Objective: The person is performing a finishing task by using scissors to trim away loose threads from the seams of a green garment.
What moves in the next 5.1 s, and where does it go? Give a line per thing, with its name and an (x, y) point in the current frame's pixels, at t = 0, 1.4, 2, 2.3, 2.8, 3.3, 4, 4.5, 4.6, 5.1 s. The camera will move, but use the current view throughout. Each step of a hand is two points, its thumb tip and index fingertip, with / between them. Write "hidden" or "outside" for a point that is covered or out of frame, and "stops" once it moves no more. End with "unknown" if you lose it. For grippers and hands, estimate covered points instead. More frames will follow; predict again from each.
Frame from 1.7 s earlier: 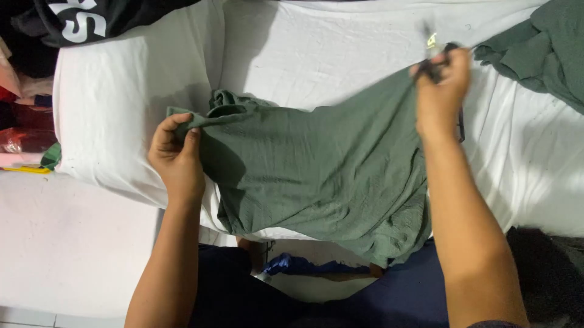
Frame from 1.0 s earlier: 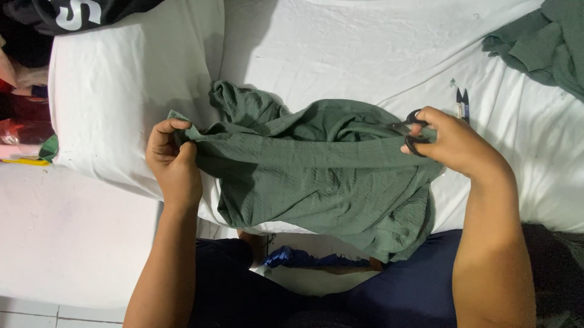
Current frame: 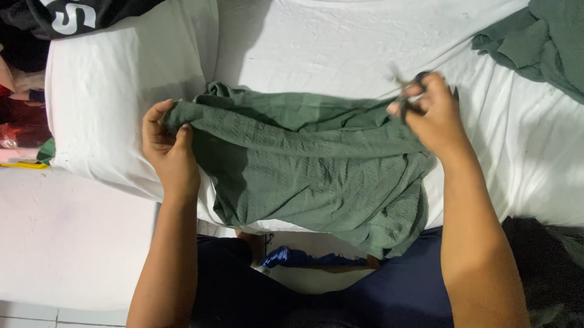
black-handled scissors: (407, 91) (352, 119) (415, 102) (410, 98) (357, 124) (338, 129) (321, 144) (348, 128) (340, 157) (365, 129)
left hand: (189, 125)/(170, 102) (220, 124)/(207, 102) (286, 174)/(285, 175) (279, 145)/(284, 155) (277, 146)/(275, 135) (265, 161)/(270, 134) (259, 149)/(263, 110) (260, 151)/(267, 110) (259, 144)/(264, 108) (292, 179)/(295, 144)
right hand: (386, 109)/(411, 91) (334, 135)/(349, 112) (374, 94)/(408, 99) (373, 102)/(406, 92) (323, 140)/(338, 113) (318, 143)/(329, 136) (314, 150)/(325, 135) (326, 138)/(345, 126) (318, 186)/(326, 159) (337, 146)/(357, 123)

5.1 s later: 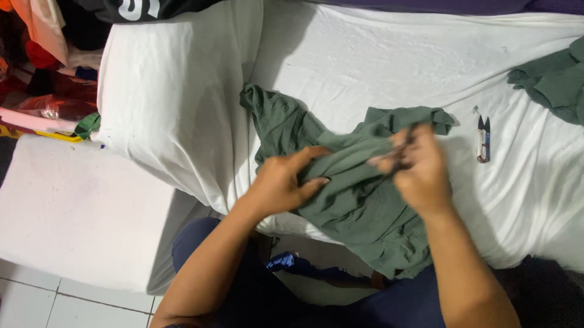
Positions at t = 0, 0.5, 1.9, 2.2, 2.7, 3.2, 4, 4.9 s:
green textured shirt: (356, 178) (378, 173) (367, 171) (366, 164) (360, 168) (360, 165) (370, 154) (378, 164)
black-handled scissors: (401, 150) (534, 140) (414, 129) (428, 125) (411, 134) (395, 142) (327, 175) (443, 137)
left hand: (321, 189)/(330, 155) (276, 132)/(274, 122) (290, 148)/(291, 129) (261, 109)/(266, 105) (322, 154)/(323, 147) (327, 155)/(323, 161) (268, 142)/(261, 136) (278, 128)/(266, 130)
right hand: (371, 163)/(394, 144) (494, 127)/(539, 141) (402, 141)/(420, 129) (408, 133)/(431, 123) (390, 134)/(418, 126) (363, 152)/(382, 140) (337, 187)/(338, 177) (418, 137)/(435, 132)

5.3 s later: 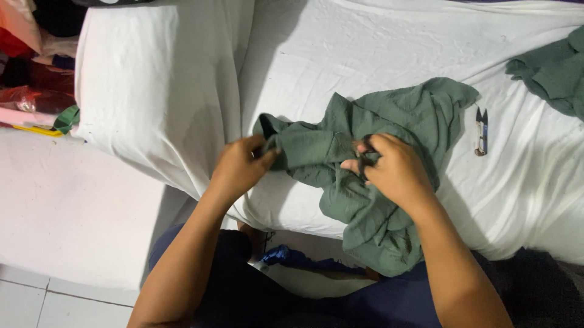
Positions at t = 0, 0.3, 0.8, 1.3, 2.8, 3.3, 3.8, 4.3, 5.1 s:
green textured shirt: (379, 169) (377, 157) (374, 156) (360, 168) (374, 155) (364, 165) (365, 171) (363, 156) (371, 158)
black-handled scissors: (362, 155) (313, 183) (309, 198) (323, 95) (295, 126) (366, 74) (324, 118) (396, 181) (447, 138)
left hand: (274, 156)/(266, 157) (278, 192)/(274, 188) (264, 135)/(268, 136) (239, 132)/(245, 121) (269, 124)/(264, 117) (264, 142)/(266, 124) (256, 123)/(255, 125) (234, 109)/(236, 114) (283, 129)/(269, 108)
right hand: (348, 164)/(364, 152) (314, 188)/(316, 168) (328, 204)/(312, 190) (327, 112)/(331, 88) (283, 142)/(306, 125) (336, 81)/(363, 81) (305, 136)/(330, 123) (393, 185)/(397, 174) (419, 144)/(454, 133)

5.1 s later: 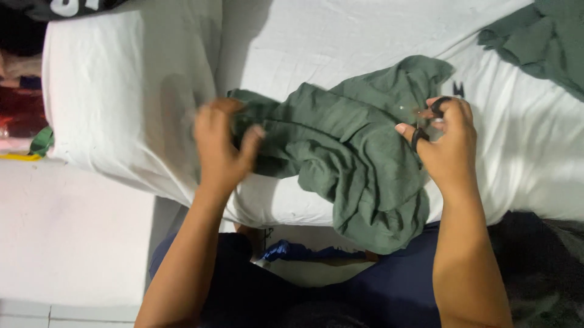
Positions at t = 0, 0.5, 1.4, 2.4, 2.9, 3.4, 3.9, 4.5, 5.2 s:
green textured shirt: (351, 146) (359, 143) (311, 80) (331, 65) (328, 90) (325, 96) (317, 107) (306, 129) (301, 130)
black-handled scissors: (423, 117) (393, 142) (418, 105) (425, 124) (458, 142) (429, 153) (439, 131) (350, 148) (411, 140)
left hand: (261, 128)/(243, 108) (293, 107)/(317, 93) (276, 118)/(262, 102) (340, 140)/(340, 139) (237, 139)/(235, 136) (294, 134)/(290, 135) (294, 210)/(273, 138) (265, 199)/(282, 209) (236, 165)/(249, 150)
right hand: (398, 126)/(430, 111) (375, 151)/(388, 142) (400, 114)/(409, 104) (401, 117)/(422, 113) (425, 146)/(455, 124) (405, 159)/(426, 144) (418, 133)/(437, 123) (368, 157)/(365, 139) (383, 141)/(409, 130)

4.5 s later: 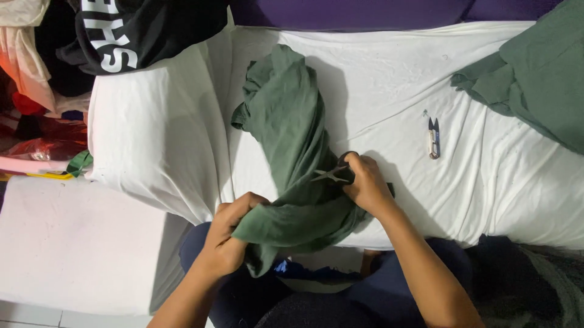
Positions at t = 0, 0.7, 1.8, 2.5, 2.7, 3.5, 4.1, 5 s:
green textured shirt: (292, 159) (287, 160) (283, 163) (283, 158) (320, 150) (298, 178) (333, 180) (331, 168)
black-handled scissors: (334, 174) (380, 169) (347, 185) (388, 135) (472, 119) (352, 174) (496, 123) (348, 190)
left hand: (252, 214)/(265, 223) (233, 187)/(244, 175) (230, 145)/(237, 149) (238, 176)/(229, 125) (230, 163)/(245, 141) (248, 205)/(248, 156) (242, 162)/(249, 152) (302, 199)/(304, 196)
right hand: (349, 182)/(346, 167) (357, 170)/(378, 161) (362, 202)/(360, 181) (377, 128)/(380, 126) (422, 141)/(442, 115) (347, 192)/(349, 167) (433, 145)/(443, 135) (356, 192)/(363, 175)

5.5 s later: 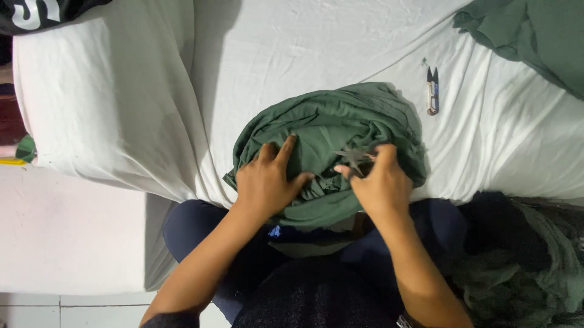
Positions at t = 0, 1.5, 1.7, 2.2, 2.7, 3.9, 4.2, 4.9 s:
green textured shirt: (324, 150) (308, 143) (307, 125) (305, 129) (301, 126) (312, 126) (313, 127) (299, 130)
black-handled scissors: (358, 159) (376, 94) (406, 30) (369, 112) (351, 127) (332, 183) (330, 181) (299, 173)
left hand: (309, 178)/(291, 138) (240, 115)/(247, 112) (231, 39)/(228, 47) (262, 159)/(260, 149) (250, 193)/(253, 194) (279, 161)/(273, 151) (243, 141)/(244, 140) (160, 179)/(164, 178)
right hand: (338, 170)/(378, 152) (357, 93)/(382, 87) (372, 36)/(404, 36) (340, 124)/(366, 87) (330, 131)/(347, 107) (322, 184)/(334, 180) (320, 185)/(332, 179) (274, 173)/(294, 169)

